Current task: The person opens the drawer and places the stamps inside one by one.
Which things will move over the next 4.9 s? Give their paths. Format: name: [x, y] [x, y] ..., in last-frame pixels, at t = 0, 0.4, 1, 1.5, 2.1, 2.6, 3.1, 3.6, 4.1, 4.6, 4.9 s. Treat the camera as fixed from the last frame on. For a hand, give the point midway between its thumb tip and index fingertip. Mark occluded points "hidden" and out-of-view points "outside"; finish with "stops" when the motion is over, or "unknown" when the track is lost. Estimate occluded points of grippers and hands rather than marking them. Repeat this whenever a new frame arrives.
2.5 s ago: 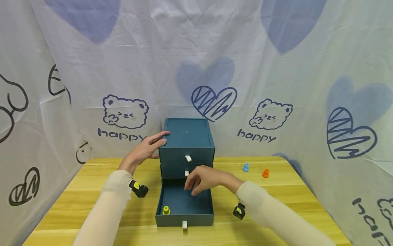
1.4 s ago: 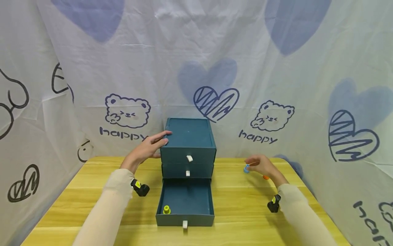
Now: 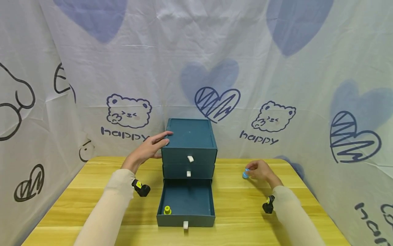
light blue stamp: [246, 174] [241, 174] [234, 176] [222, 178] [207, 183] [200, 188] [191, 192] [186, 193] [179, 197] [175, 199] [174, 201]
right hand: [242, 169] [237, 169] [230, 172] [219, 174] [205, 179] [197, 183] [189, 187] [184, 189] [176, 193] [173, 194] [172, 195]

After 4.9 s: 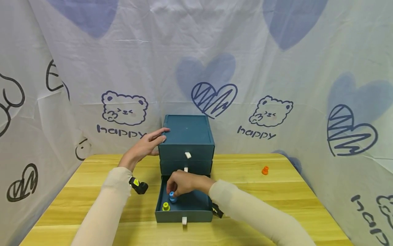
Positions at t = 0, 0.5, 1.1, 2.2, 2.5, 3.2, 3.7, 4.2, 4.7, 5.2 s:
orange stamp: [265, 171] [265, 171] [265, 171] hidden hidden [268, 171] [268, 171] [266, 170] [262, 169] [252, 169]
right hand: [170, 192] [171, 193] [184, 186] [245, 166] [255, 166] [262, 165] [264, 167] [263, 168] [258, 167] [248, 167]

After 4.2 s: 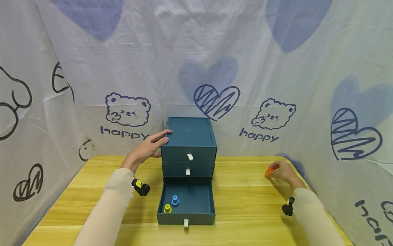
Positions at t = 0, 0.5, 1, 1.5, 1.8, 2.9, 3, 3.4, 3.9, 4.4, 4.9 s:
orange stamp: [268, 173] [264, 171] [255, 171] [240, 175] [231, 177] [203, 189] [201, 190] [196, 193] [195, 195] [195, 197] [195, 199]
right hand: [265, 170] [260, 170] [250, 169] [237, 172] [228, 174] [201, 185] [199, 186] [195, 188] stops

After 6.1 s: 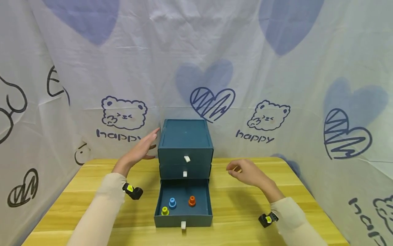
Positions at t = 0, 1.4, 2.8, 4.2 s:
teal drawer with white pull tab: [184, 206] [184, 206] [184, 204] [184, 187]
left hand: [159, 132] [147, 160] [161, 164] [161, 164]
right hand: [225, 170] [205, 201] [179, 223] [182, 191]

